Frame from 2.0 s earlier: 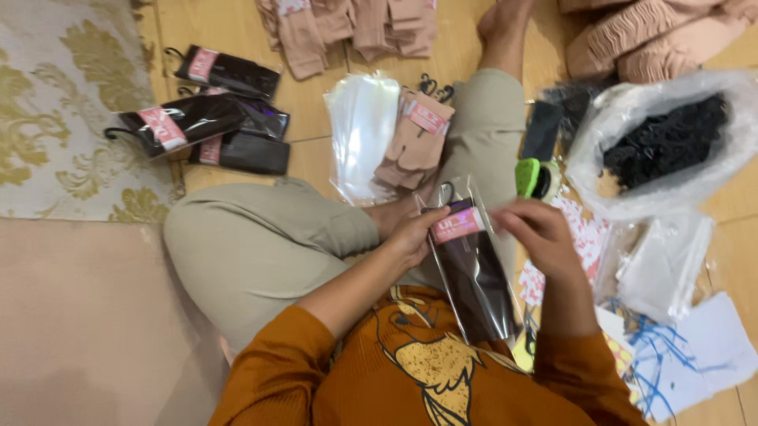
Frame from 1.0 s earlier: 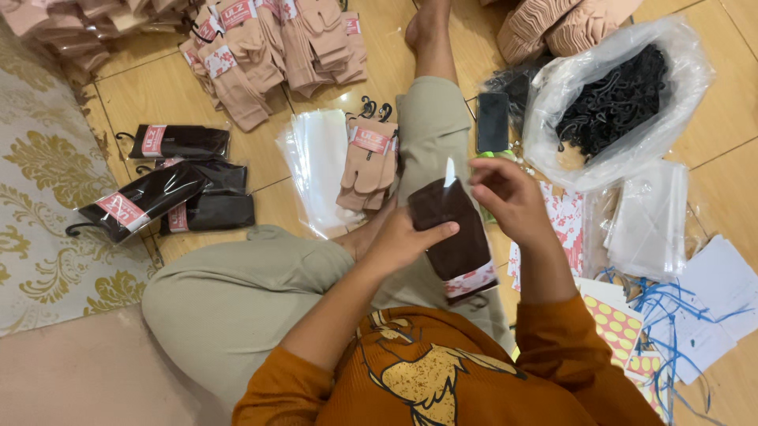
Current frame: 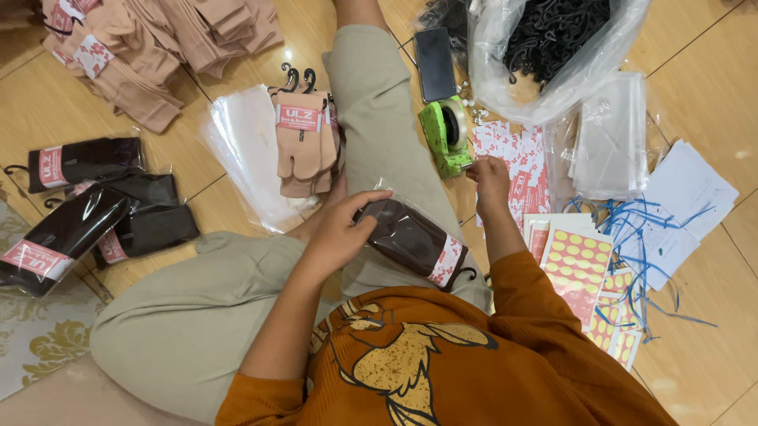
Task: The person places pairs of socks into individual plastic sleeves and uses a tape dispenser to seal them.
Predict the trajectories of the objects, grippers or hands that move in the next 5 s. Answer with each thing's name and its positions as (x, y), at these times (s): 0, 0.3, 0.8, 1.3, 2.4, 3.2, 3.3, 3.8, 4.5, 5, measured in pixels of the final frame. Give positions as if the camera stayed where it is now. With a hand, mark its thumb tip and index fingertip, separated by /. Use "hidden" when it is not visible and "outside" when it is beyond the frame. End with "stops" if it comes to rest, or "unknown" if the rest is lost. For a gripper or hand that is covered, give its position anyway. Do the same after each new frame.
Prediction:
black socks in clear sleeve: (411, 240) (415, 230) (89, 230) (128, 228) stops
pair of beige socks: (302, 138) (302, 138) (302, 138) (322, 131) (352, 254) (340, 232) (344, 248) (393, 251) (360, 223) (400, 225)
clear plastic sleeve: hidden hidden hidden hidden (318, 218) (286, 217) (302, 232) (390, 253) (354, 227) (399, 218)
left hand: (368, 218)/(391, 190) (391, 220)/(392, 180) (233, 203)/(183, 175) (225, 171)/(220, 156) (307, 214)/(305, 222) (307, 213)/(326, 208) (285, 217)/(329, 217) (346, 199)/(351, 200) (312, 186)/(284, 161) (364, 181)/(376, 163)
right hand: (476, 166)/(474, 163) (443, 186)/(439, 153) (311, 136)/(323, 128) (331, 122)/(344, 104) (348, 236)/(345, 173) (334, 210)/(323, 166) (335, 183)/(321, 164) (436, 224)/(416, 237) (464, 199)/(462, 210) (407, 150)/(402, 148)

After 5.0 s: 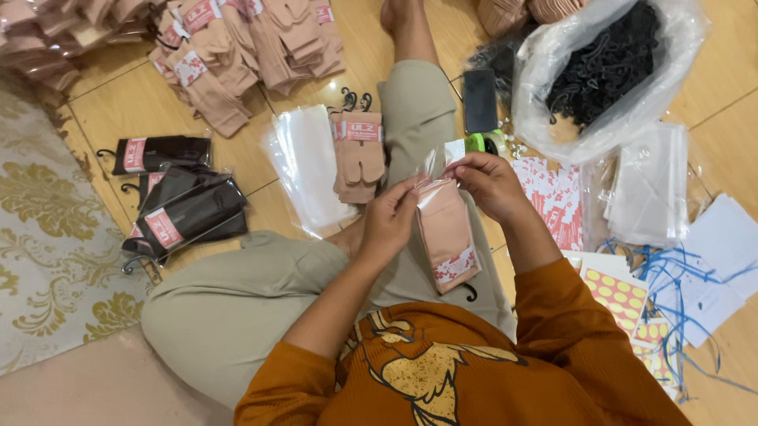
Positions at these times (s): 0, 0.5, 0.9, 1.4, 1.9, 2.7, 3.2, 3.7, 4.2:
pair of beige socks: (447, 234) (449, 242) (454, 248) (230, 186) (164, 184) stops
pair of beige socks: (359, 150) (359, 150) (359, 150) (359, 150) (358, 147) (361, 246) (380, 245) (388, 240) (370, 253)
clear plastic sleeve: (447, 227) (447, 239) (452, 247) (230, 186) (164, 184) stops
left hand: (415, 191)/(428, 177) (417, 223)/(421, 194) (419, 242)/(434, 220) (269, 213)/(234, 165) (285, 178)/(284, 165) (304, 189)/(311, 203) (357, 223)/(356, 226) (365, 226)/(371, 221) (352, 229)/(389, 235)
right hand: (455, 169)/(451, 167) (502, 181)/(505, 179) (502, 204)/(502, 207) (402, 182)/(403, 166) (361, 132)/(381, 129) (374, 226)/(374, 178) (377, 230)/(380, 176) (380, 230)/(376, 182) (396, 275)/(377, 228)

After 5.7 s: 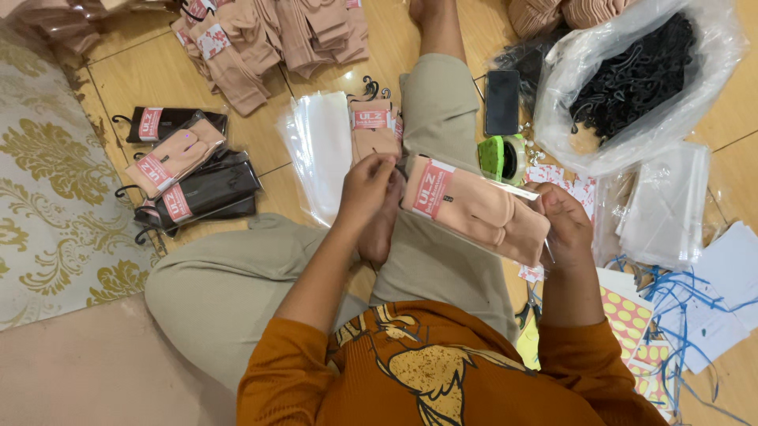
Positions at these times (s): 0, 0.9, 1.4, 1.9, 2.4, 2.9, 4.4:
pair of beige socks: (476, 209) (462, 234) (467, 228) (470, 228) (175, 155) (168, 162) (168, 162)
pair of beige socks: (374, 130) (374, 130) (374, 130) (374, 130) (374, 130) (388, 133) (405, 222)
left hand: (393, 159)/(398, 157) (439, 179)/(454, 166) (429, 204)/(437, 177) (444, 227)/(453, 199) (302, 164)/(277, 134) (311, 156)/(284, 154) (392, 208)/(388, 202)
right hand: (549, 193)/(541, 216) (484, 169)/(479, 167) (527, 183)/(535, 173) (510, 205)/(503, 193) (387, 133)/(394, 117) (404, 123)/(423, 91) (399, 205)/(399, 176)

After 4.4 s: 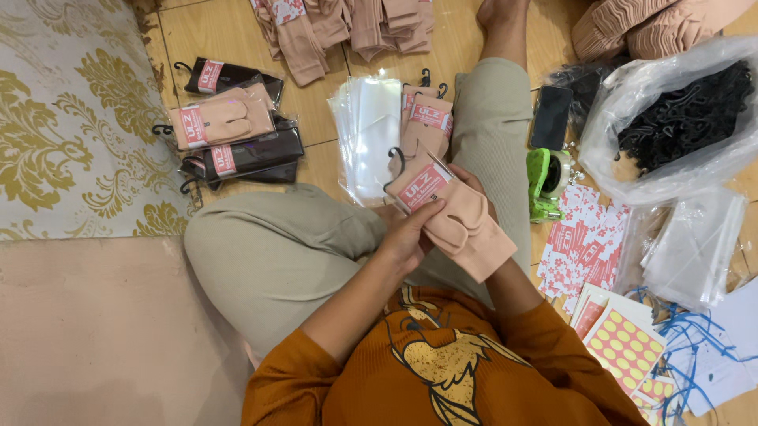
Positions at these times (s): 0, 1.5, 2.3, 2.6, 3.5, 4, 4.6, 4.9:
pair of beige socks: (450, 213) (476, 245) (536, 206) (504, 223) (491, 254) (461, 190) (222, 101) (218, 104)
left hand: (441, 196)/(434, 192) (448, 199)/(451, 202) (502, 244)/(496, 166) (509, 188)/(502, 175) (460, 226)/(481, 224) (448, 196)/(444, 145) (329, 133)/(332, 116) (250, 118)/(242, 97)
right hand: (447, 195)/(452, 168) (568, 232)/(540, 239) (613, 226)/(598, 237) (535, 178)/(524, 181) (558, 210)/(556, 211) (483, 193)/(502, 164) (424, 115)/(452, 91) (425, 123)/(451, 98)

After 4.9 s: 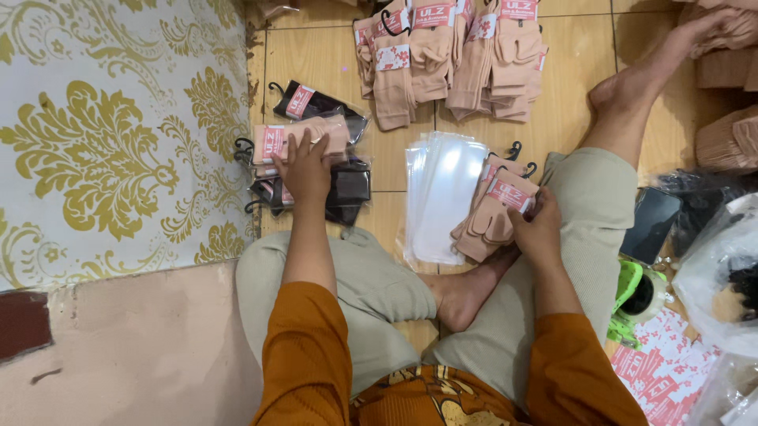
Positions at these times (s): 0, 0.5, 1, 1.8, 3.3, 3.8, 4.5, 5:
pair of beige socks: (500, 207) (548, 341) (597, 396) (580, 384) (303, 197) stops
pair of beige socks: hidden (506, 212) (506, 212) (506, 212) (512, 325) (509, 335) (508, 329) (528, 325)
left hand: (328, 159)/(326, 138) (538, 277)/(550, 285) (591, 325)/(577, 273) (554, 354)/(586, 319) (431, 204)/(436, 220) (465, 264)/(462, 271) (495, 295)/(485, 290) (487, 282)/(508, 290)
right hand: (506, 208)/(541, 188) (595, 282)/(587, 275) (642, 342)/(640, 360) (613, 346)/(613, 343) (514, 331)/(544, 316) (514, 333)/(534, 279) (516, 326)/(531, 274) (518, 302)/(550, 259)

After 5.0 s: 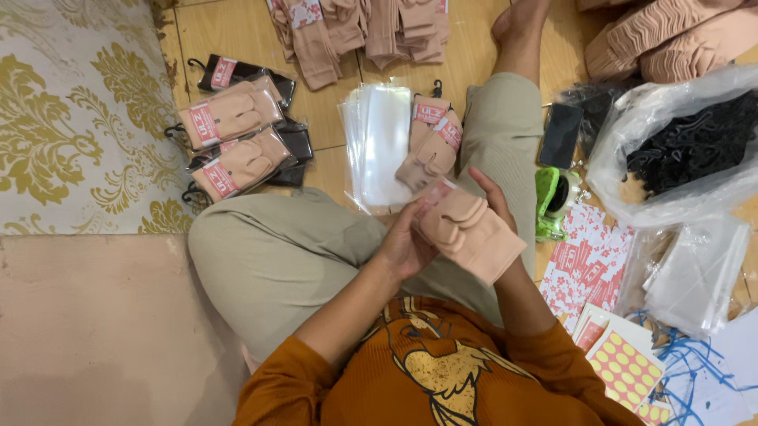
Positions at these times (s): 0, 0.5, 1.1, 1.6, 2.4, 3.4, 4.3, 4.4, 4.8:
pair of beige socks: (468, 228) (469, 258) (490, 282) (491, 284) (485, 222) (534, 254) (361, 148) (295, 124) (231, 119)
left hand: (425, 197)/(447, 204) (444, 207)/(454, 207) (470, 222)/(471, 212) (445, 214)/(446, 211) (400, 164)/(397, 163) (516, 227)/(519, 194) (352, 168)/(322, 114) (337, 158)/(297, 104) (360, 138)/(360, 122)
right hand: (455, 208)/(475, 165) (567, 311)/(540, 311) (470, 234)/(482, 242) (476, 234)/(487, 240) (566, 247)/(556, 256) (581, 206)/(575, 223) (475, 187)/(489, 159) (455, 155)/(469, 147) (454, 132)/(455, 140)

